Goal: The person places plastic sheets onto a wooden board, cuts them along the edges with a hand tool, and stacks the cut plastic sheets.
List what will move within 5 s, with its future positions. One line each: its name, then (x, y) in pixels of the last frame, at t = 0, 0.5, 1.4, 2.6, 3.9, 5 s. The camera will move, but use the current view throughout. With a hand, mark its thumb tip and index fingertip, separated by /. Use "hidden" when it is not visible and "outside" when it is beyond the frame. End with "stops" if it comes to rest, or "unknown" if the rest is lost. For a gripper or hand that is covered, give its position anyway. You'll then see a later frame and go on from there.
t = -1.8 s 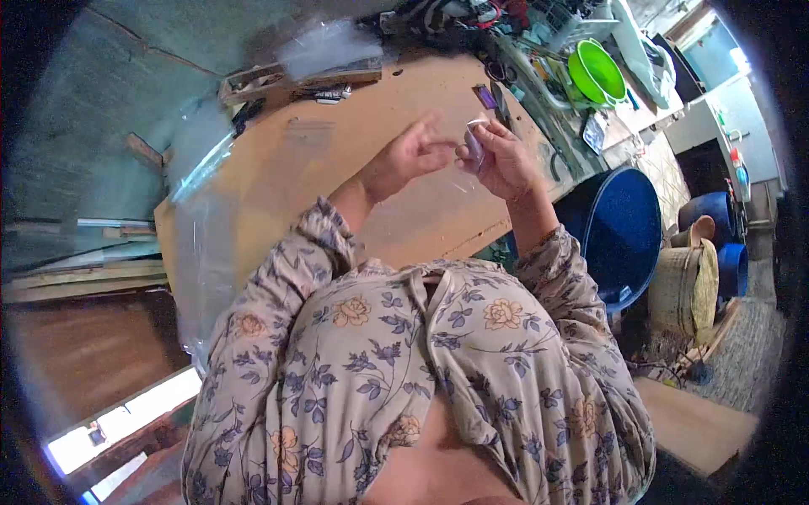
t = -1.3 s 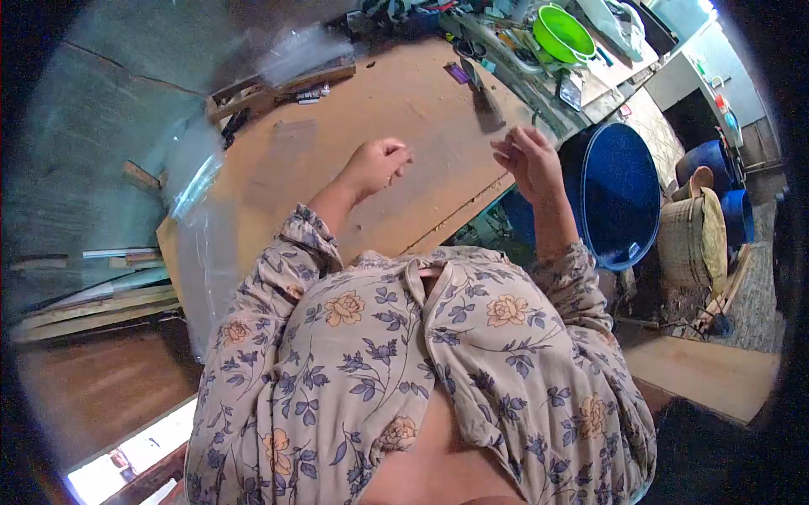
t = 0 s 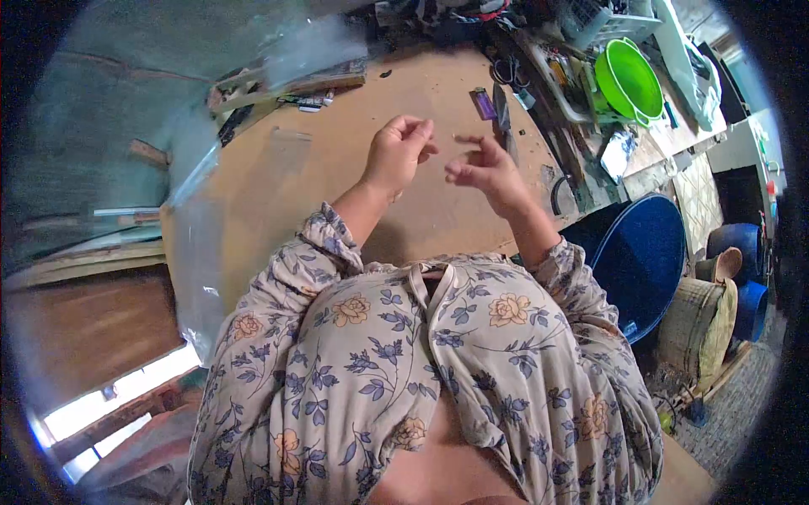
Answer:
curved dark stick tool: (555, 193) (555, 193) (555, 193) (555, 193) (461, 183) (425, 189)
small clear plastic piece: (453, 170) (466, 210) hidden hidden hidden hidden
left hand: (433, 128)/(433, 131) (400, 148)/(399, 145) (416, 169)/(411, 162) (415, 189)/(416, 164) (407, 196)/(406, 167) (403, 200)/(402, 170)
right hand: (458, 161)/(460, 139) (482, 192)/(475, 162) (462, 167)/(473, 149) (436, 214)/(437, 188) (481, 198)/(480, 193) (438, 201)/(441, 198)

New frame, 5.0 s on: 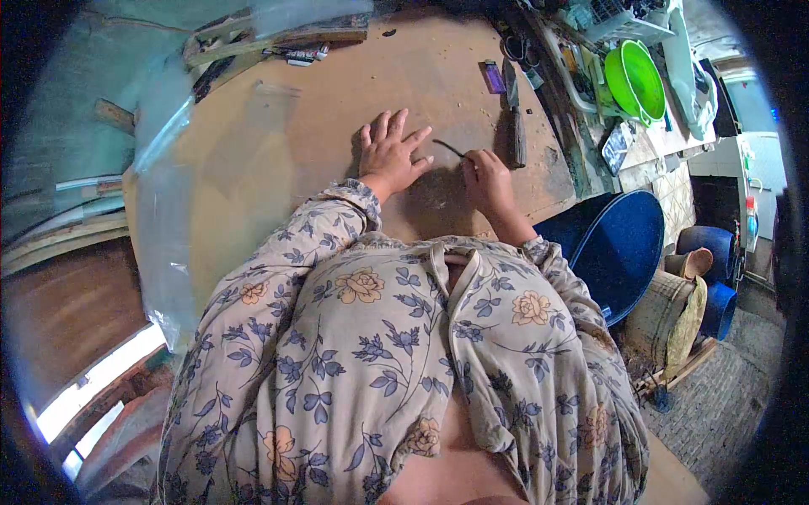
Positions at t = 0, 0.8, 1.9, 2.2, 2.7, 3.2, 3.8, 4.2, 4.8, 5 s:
curved dark stick tool: (451, 149) (473, 158) (543, 141) (549, 145) (551, 142) (552, 145) (378, 168) (365, 176) stops
left hand: (426, 159)/(427, 128) (425, 164)/(431, 134) (345, 211)/(335, 177) (331, 223)/(312, 193) (331, 186)/(328, 163) (337, 189)/(332, 164) (343, 190)/(334, 161) unknown
right hand: (464, 162)/(466, 160) (472, 181)/(475, 171) (541, 155)/(544, 146) (551, 156)/(553, 146) (554, 157)/(558, 148) (555, 160)/(558, 151) (404, 175)/(395, 165) (385, 175)/(379, 170) stops

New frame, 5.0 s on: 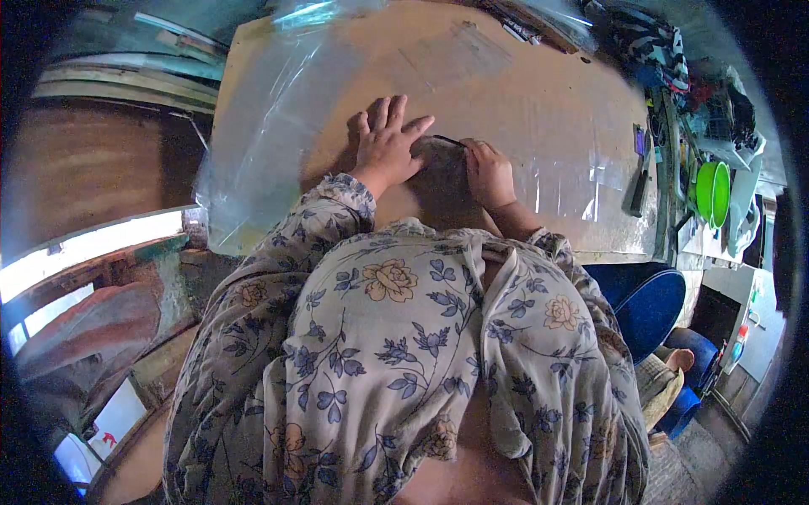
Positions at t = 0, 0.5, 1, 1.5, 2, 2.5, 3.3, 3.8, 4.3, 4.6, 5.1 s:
curved dark stick tool: (453, 140) (624, 190) (647, 241) hidden hidden hidden (641, 234) stops
long clear plastic sheet: (508, 172) (508, 172) (508, 172) (531, 169) (495, 161) (194, 45) (288, 100) (296, 127) stops
folded clear plastic sheet: (454, 57) (454, 57) (454, 57) (454, 57) (454, 57) (451, 58) (447, 60) (452, 61) (571, 125) (583, 144) (501, 146)
left hand: (420, 155)/(431, 118) (424, 158)/(432, 126) (447, 198)/(462, 176) (467, 165)/(467, 160) (439, 169)/(439, 141) (140, 125)/(136, 114) (282, 188)/(275, 165) (452, 85)/(432, 27) (547, 101)/(526, 97) (597, 145)/(592, 131) (532, 116)/(513, 94)
right hand: (467, 150)/(463, 141) (611, 203)/(620, 191) (637, 239)/(639, 239) (630, 209)/(647, 206) (550, 169)/(543, 155) outside (407, 104)/(410, 85) (486, 86)/(478, 58) (624, 116)/(624, 140) (628, 119)/(612, 140) (656, 133)/(643, 143)

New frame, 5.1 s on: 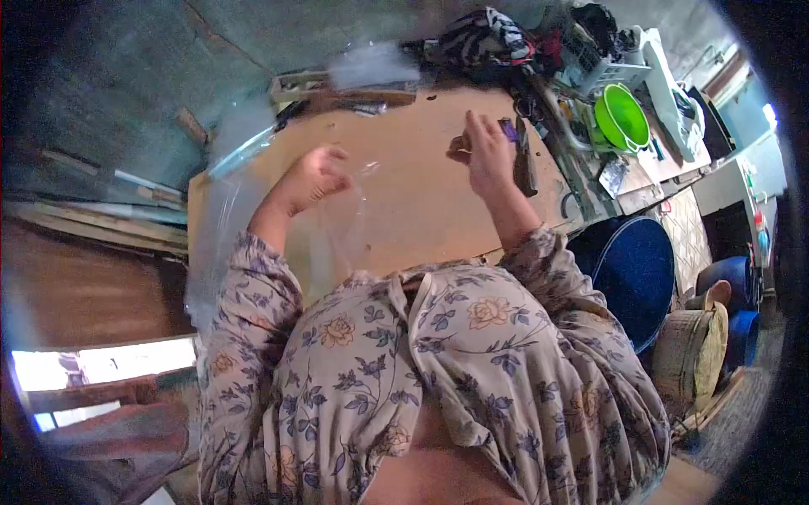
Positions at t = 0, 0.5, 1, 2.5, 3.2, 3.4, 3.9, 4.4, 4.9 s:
folded clear plastic sheet: (354, 202) (387, 206) (403, 217) (389, 205) (398, 201) stops
left hand: (351, 169)/(344, 161) (347, 158)/(349, 163) (351, 178)/(353, 183) (350, 247)/(339, 214) (347, 260)/(336, 224) (339, 258)/(330, 222) (393, 220)/(394, 193) (399, 221)/(398, 194) (408, 210)/(406, 183)
right hand: (466, 110)/(463, 127) (494, 122)/(488, 131) (499, 147)/(494, 156) (427, 206)/(431, 175) (454, 156)/(461, 142) (471, 158)/(473, 146) (460, 198)/(452, 188) (430, 241)/(427, 212) (438, 227)/(439, 200)

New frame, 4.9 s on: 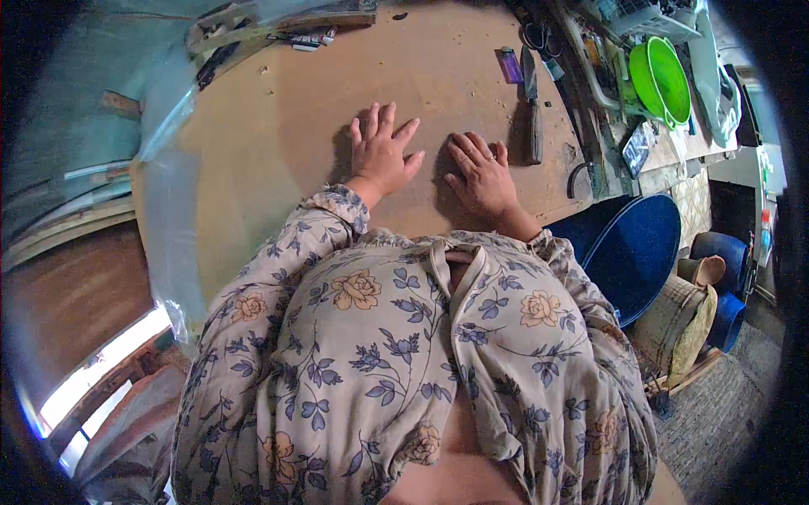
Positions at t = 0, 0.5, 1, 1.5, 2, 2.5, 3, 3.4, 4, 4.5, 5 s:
curved dark stick tool: (571, 178) (571, 178) (571, 178) (588, 176) (559, 145) (455, 141) (450, 139) (451, 140) (512, 150) (488, 150) (463, 160)
right hand: (451, 176)/(455, 144) (455, 176)/(458, 141) (463, 174)/(468, 142) (576, 182)/(594, 180) (563, 163)/(565, 162) (471, 150)/(474, 148) (472, 150)/(475, 149) (472, 150)/(475, 148) (514, 171)/(522, 168) (492, 174)/(500, 168) (468, 198)/(477, 188)

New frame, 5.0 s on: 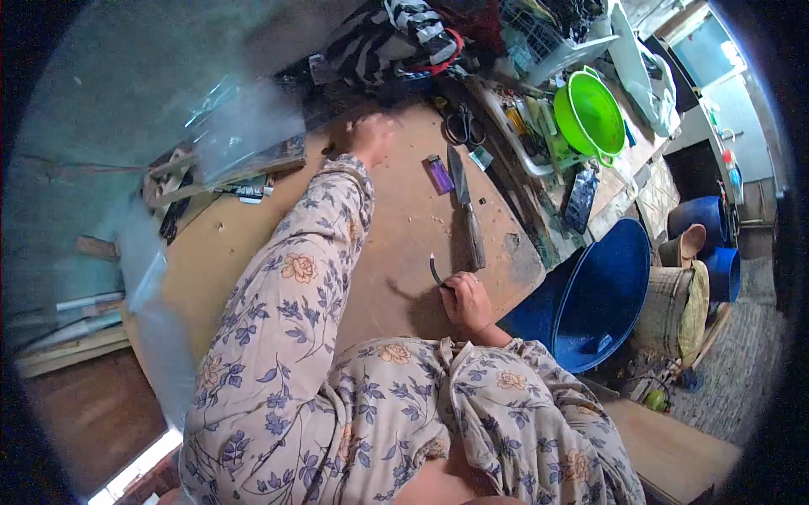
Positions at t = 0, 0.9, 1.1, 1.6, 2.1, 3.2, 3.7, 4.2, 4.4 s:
curved dark stick tool: (435, 271) (432, 284) (439, 283) (478, 222) (465, 235) (481, 236) stops
small clear plastic piece: hidden (384, 115) (330, 170) (342, 259) (324, 277) (330, 289) stops
left hand: (390, 135)/(390, 120) (372, 117)/(369, 117) (330, 165)/(331, 162) (322, 255)/(324, 251) (329, 274)/(322, 271) (334, 287)/(330, 270) (336, 287)/(334, 268) stops
right hand: (445, 290)/(450, 282) (442, 302)/(448, 296) (451, 295)/(455, 289) (487, 231)/(491, 223) (473, 244)/(474, 240) (488, 247)/(491, 243) stops

